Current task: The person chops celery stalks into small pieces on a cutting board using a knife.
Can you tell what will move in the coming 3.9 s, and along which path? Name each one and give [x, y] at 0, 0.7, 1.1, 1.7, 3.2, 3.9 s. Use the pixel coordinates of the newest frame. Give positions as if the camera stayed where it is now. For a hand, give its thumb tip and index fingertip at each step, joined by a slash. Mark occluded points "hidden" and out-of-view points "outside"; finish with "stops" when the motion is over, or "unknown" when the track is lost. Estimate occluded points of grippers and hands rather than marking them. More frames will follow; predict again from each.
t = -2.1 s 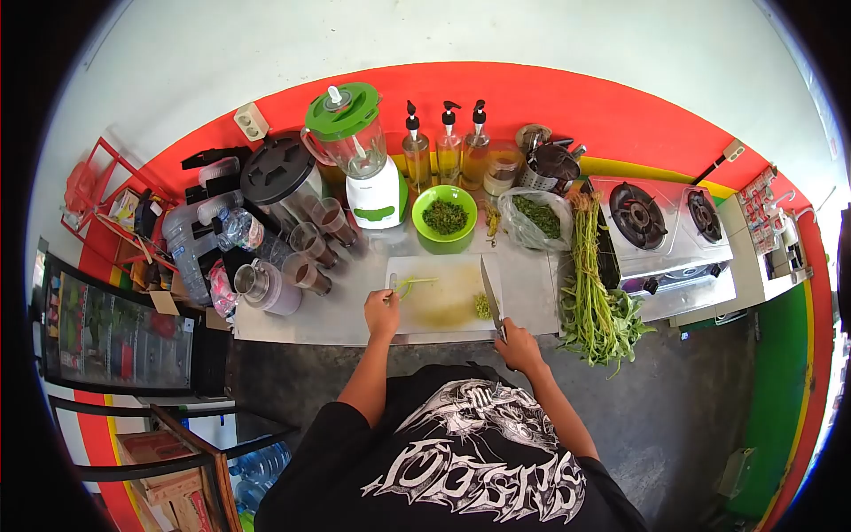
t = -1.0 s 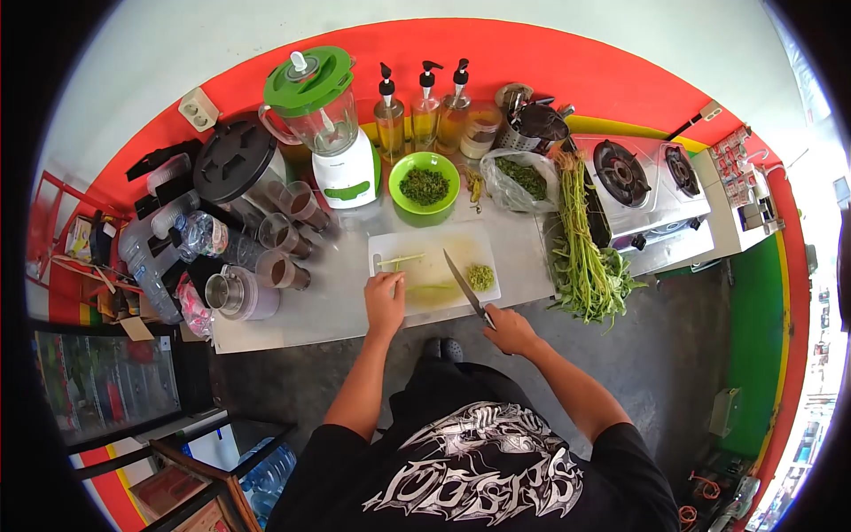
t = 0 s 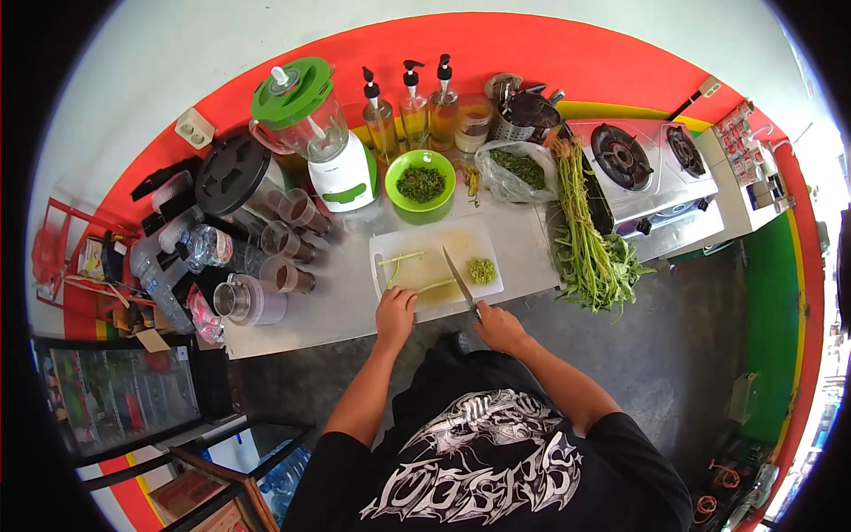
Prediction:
kitchen knife with black handle: [463, 286] [483, 276] [480, 272] [471, 282] [477, 284] [459, 276]
thin green celery stalk: [429, 286] [458, 280] [458, 283] [444, 285] [450, 282] [424, 286]
left hand: [416, 297]/[415, 295] [462, 283]/[459, 274] [459, 289]/[457, 284] [446, 290]/[442, 287] stops
right hand: [477, 325]/[484, 312] [492, 315]/[499, 303] [488, 310]/[495, 300] [481, 320]/[487, 308] [486, 323]/[492, 311] [471, 316]/[478, 307]

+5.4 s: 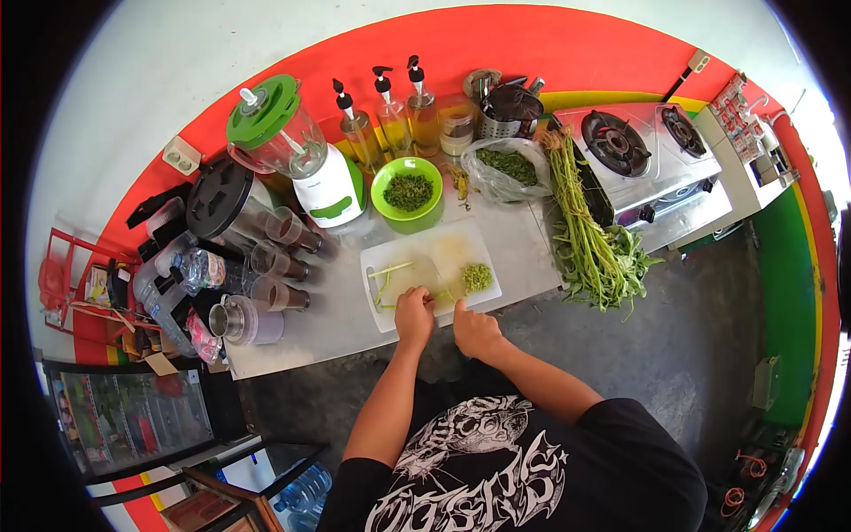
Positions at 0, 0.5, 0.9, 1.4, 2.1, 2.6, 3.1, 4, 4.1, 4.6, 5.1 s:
kitchen knife with black handle: [447, 281] [457, 292] [470, 284] [453, 285] [450, 282] [454, 276] [470, 273] [460, 277] [451, 280] [443, 284] [441, 285]
right hand: [462, 329]/[464, 311] [481, 333]/[487, 318] [497, 319]/[501, 307] [473, 325]/[478, 311] [469, 315]/[477, 311] [470, 310]/[479, 306] [480, 305]/[487, 307] [477, 308]/[489, 306] [468, 312]/[480, 308] [458, 318]/[467, 309] [462, 326]/[465, 306]

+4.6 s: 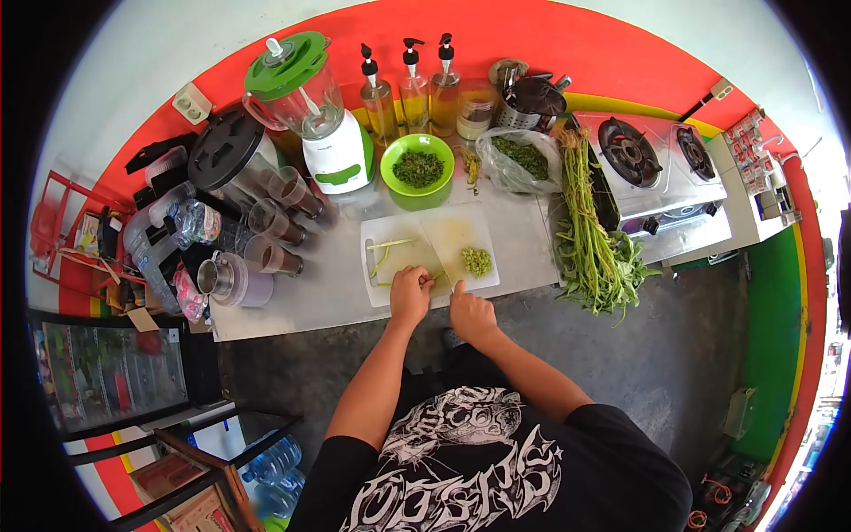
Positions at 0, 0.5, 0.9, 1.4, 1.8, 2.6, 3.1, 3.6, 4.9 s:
left hand: [430, 283]/[427, 280] [429, 282]/[427, 280] [430, 282]/[427, 279] [430, 285]/[427, 282] [431, 283]/[426, 280] [430, 283]/[427, 279] [429, 283]/[429, 279] [429, 283]/[429, 279] [444, 280]/[447, 277]

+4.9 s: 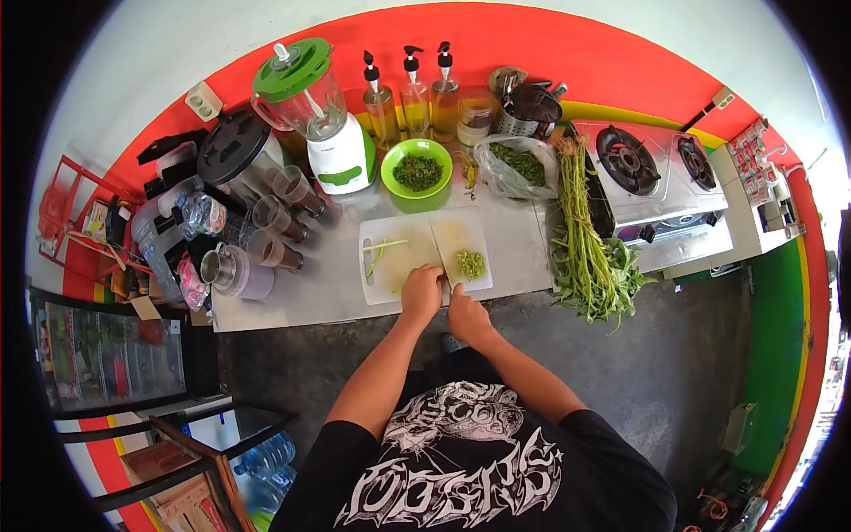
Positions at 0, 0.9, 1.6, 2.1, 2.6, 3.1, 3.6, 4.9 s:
right hand: [455, 309]/[461, 297] [454, 313]/[460, 294] [452, 307]/[458, 288] [451, 307]/[457, 293] [450, 310]/[455, 298] [448, 313]/[455, 295] [444, 308]/[451, 292] [476, 296]/[472, 283]

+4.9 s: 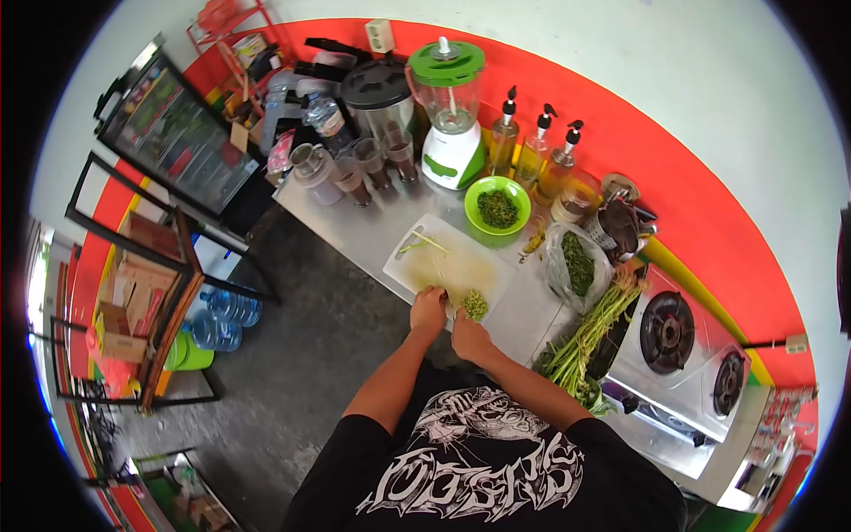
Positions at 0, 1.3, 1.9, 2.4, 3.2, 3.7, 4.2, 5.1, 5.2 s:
kitchen knife with black handle: [443, 278] [443, 287] [443, 282] [470, 289] [455, 291] [455, 287] stops
right hand: [457, 331]/[464, 320] [457, 337]/[462, 319] [444, 330]/[453, 320] [450, 330]/[464, 326] [432, 327]/[445, 324] [433, 324]/[446, 320] stops

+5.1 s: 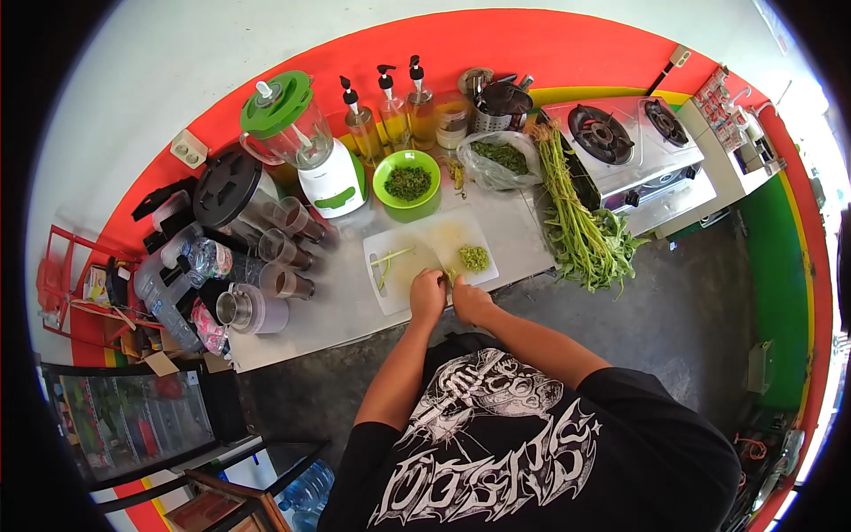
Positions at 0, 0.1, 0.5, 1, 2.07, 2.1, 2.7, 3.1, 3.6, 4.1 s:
left hand: [442, 279]/[443, 279] [442, 281]/[443, 281] [441, 278]/[441, 279] [442, 280]/[441, 280] [439, 287]/[443, 284] [438, 287]/[443, 284] [438, 284]/[441, 281] [438, 281]/[437, 281] [437, 285]/[423, 290] [438, 287]/[425, 291]

